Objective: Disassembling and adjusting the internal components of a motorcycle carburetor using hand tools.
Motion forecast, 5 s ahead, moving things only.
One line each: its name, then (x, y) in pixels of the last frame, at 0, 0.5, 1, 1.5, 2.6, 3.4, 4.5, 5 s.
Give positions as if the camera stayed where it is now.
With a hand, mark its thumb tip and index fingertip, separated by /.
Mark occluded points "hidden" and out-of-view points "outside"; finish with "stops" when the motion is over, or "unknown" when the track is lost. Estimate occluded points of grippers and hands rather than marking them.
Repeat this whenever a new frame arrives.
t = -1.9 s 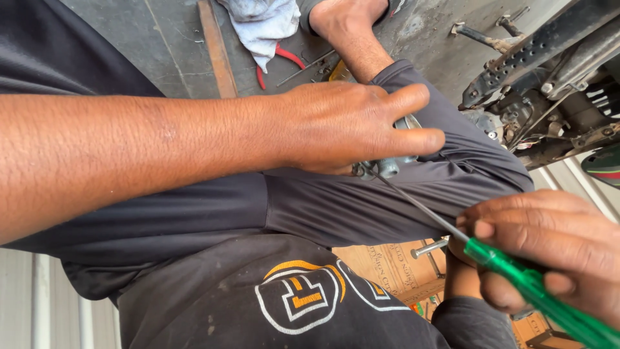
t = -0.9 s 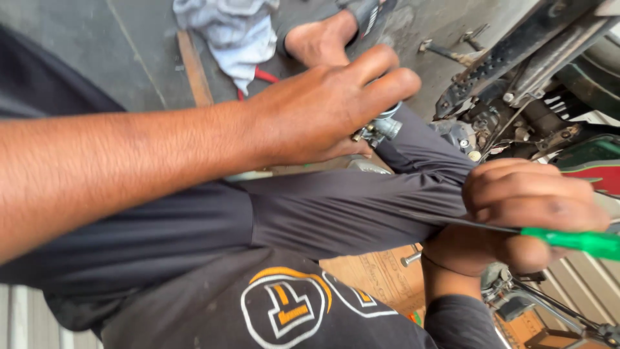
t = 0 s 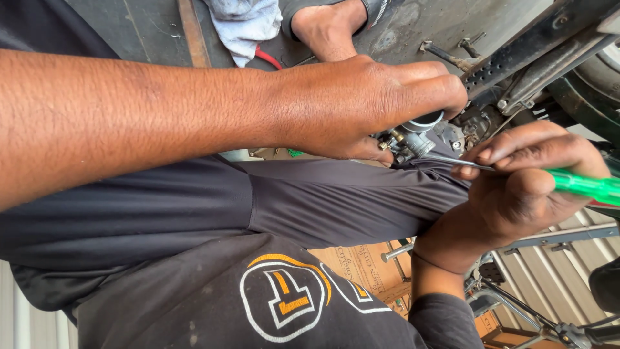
grey metal carburetor: (414, 136) (421, 146) (419, 142) (419, 139) (455, 100) (521, 159) (473, 32) (470, 29)
green-handled screwdriver: (538, 177) (510, 162) (493, 127) (504, 111) (567, 180) (571, 323) (471, 211) (447, 208)
left hand: (384, 173)/(458, 113) (388, 170)/(463, 115) (392, 159)/(478, 102) (393, 154)/(464, 102) (415, 131)/(498, 71) (575, 81)/(573, 116) outside/(538, 0) outside/(534, 1)
right hand: (528, 190)/(508, 164) (584, 166)/(532, 156) (562, 107)/(513, 119) (544, 71)/(498, 101) outside/(583, 183) outside/(611, 307) (463, 203)/(472, 200) (437, 191)/(451, 199)

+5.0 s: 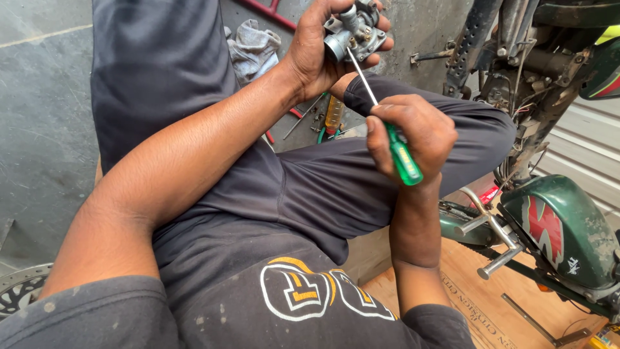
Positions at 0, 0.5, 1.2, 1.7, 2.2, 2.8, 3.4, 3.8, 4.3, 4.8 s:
grey metal carburetor: (354, 34) (356, 39) (355, 38) (353, 45) (364, 51) (366, 58) (367, 65) (371, 66) (370, 63) (368, 57)
green-handled screwdriver: (385, 119) (383, 123) (365, 120) (401, 115) (452, 94) (461, 89) (459, 89) (434, 118) stops
left hand: outside/(378, 6) (352, 6)/(382, 7) outside/(377, 7) (359, 15)/(374, 19) (372, 17)/(389, 29) (378, 22)/(393, 37) (380, 32)/(395, 48) (379, 28)/(397, 45) (380, 24)/(398, 41) (373, 16)/(394, 31)
right hand: (374, 113)/(380, 110) (374, 118)/(381, 116) (352, 118)/(360, 117) (387, 97)/(386, 97) (491, 77)/(449, 95) (518, 70)/(464, 90) (507, 61)/(459, 85) (457, 119)/(447, 112) (435, 110)/(437, 116) (429, 107)/(436, 112)

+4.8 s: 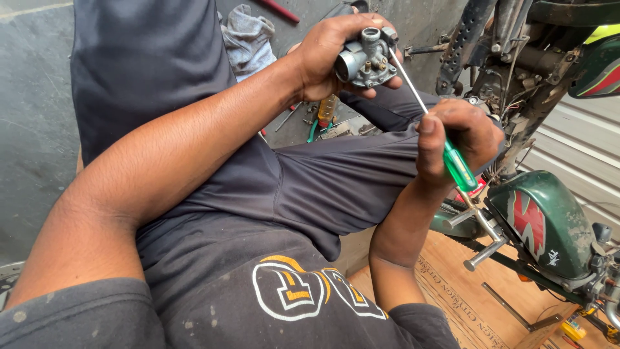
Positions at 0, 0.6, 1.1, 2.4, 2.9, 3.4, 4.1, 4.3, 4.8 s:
grey metal carburetor: (367, 59) (366, 63) (366, 68) (367, 76) stops
green-handled screwdriver: (433, 124) (444, 133) (444, 138) (458, 145) (428, 151) (431, 152) (433, 153) (435, 155) (435, 158)
left hand: (374, 17)/(394, 33) (377, 21)/(398, 46) (383, 29)/(400, 55) (386, 46)/(398, 62) (381, 35)/(395, 52) (382, 39)/(395, 56) (383, 41)/(395, 60) stops
right hand: (429, 114)/(435, 119) (448, 124)/(448, 128) (452, 137)/(452, 135) (474, 142)/(452, 138) (400, 143)/(423, 150) (413, 141)/(433, 146) (418, 141)/(433, 147) (420, 143)/(433, 148) (420, 146)/(434, 150)

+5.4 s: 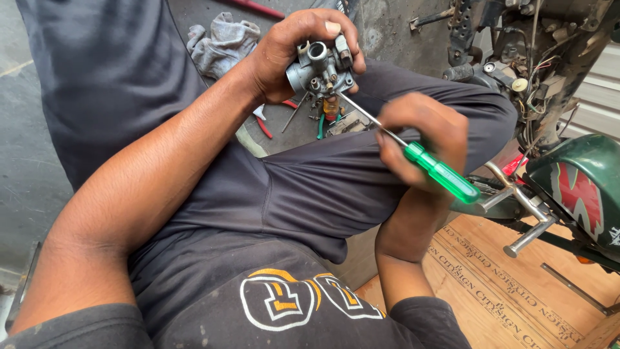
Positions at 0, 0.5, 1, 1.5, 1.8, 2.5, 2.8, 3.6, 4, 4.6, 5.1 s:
grey metal carburetor: (323, 68) (320, 55) (305, 18) (281, 85) (256, 160) (253, 165) (253, 171) (246, 187) stops
green-handled screwdriver: (409, 147) (268, 152) (246, 131) (438, 156) (484, 200) (374, 166) (386, 159) (354, 155) (338, 155) (350, 152) (342, 161)
left hand: (331, 30)/(355, 49) (314, 17)/(340, 28) outside (266, 62)/(279, 48) (243, 123)/(267, 131) (256, 124)/(274, 150) (261, 131)/(281, 153) (264, 151)/(267, 180) (265, 148)/(262, 180) (268, 140)/(268, 170) (267, 141)/(268, 171)
right hand: (380, 137)/(390, 129) (290, 159)/(282, 127) (235, 164)/(234, 143) (423, 173)/(450, 162) (495, 204)/(484, 194) (422, 175)/(391, 154) (406, 166)/(385, 156) (353, 168)/(340, 161) (338, 160)/(330, 154) (354, 157)/(342, 148) (341, 169)/(331, 160)

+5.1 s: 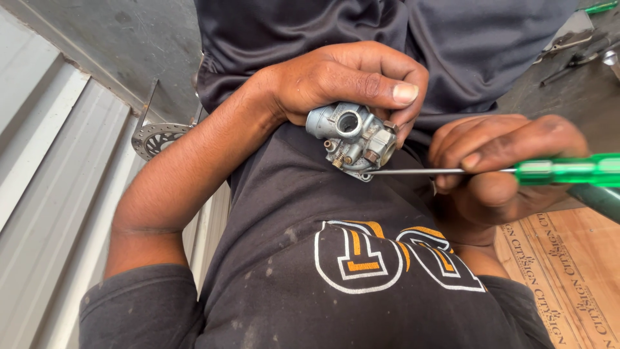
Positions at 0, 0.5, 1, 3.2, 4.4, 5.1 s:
grey metal carburetor: (352, 139) (365, 128) (366, 124) hidden outside outside
green-handled screwdriver: (512, 171) (504, 194) (500, 201) outside outside outside
left hand: (411, 92)/(385, 129) (412, 75)/(397, 112) (409, 68)/(403, 102) unknown
right hand: (507, 186)/(488, 156) (493, 218)/(488, 175) (488, 208)/(497, 172) outside outside outside

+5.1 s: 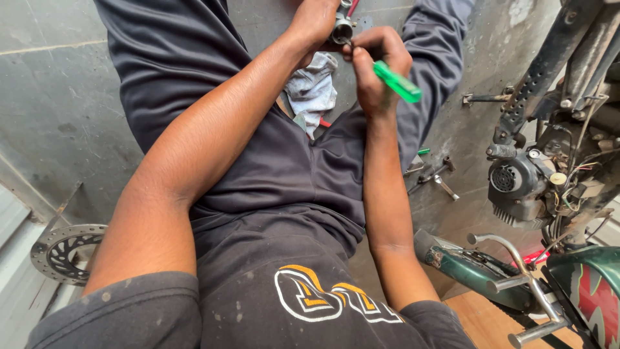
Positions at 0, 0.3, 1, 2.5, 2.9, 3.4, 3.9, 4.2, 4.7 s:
grey metal carburetor: (342, 26) (345, 22) (348, 16) (399, 36) (395, 39) (392, 23) (392, 21) (390, 16) (390, 12)
green-handled screwdriver: (379, 68) (383, 63) (369, 51) (460, 82) (444, 79) (448, 76) (438, 77) stops
left hand: outside/(347, 15) outside/(347, 10) outside (426, 5)/(429, 26) (421, 13)/(423, 32) outside/(416, 11) outside/(414, 6) outside outside
right hand: (361, 48)/(360, 45) (363, 43)/(362, 40) (353, 26)/(360, 41) (476, 57)/(452, 65) (448, 43)/(433, 68) (450, 46)/(431, 68) (445, 45)/(426, 66) (454, 50)/(432, 67) (448, 53)/(431, 67)

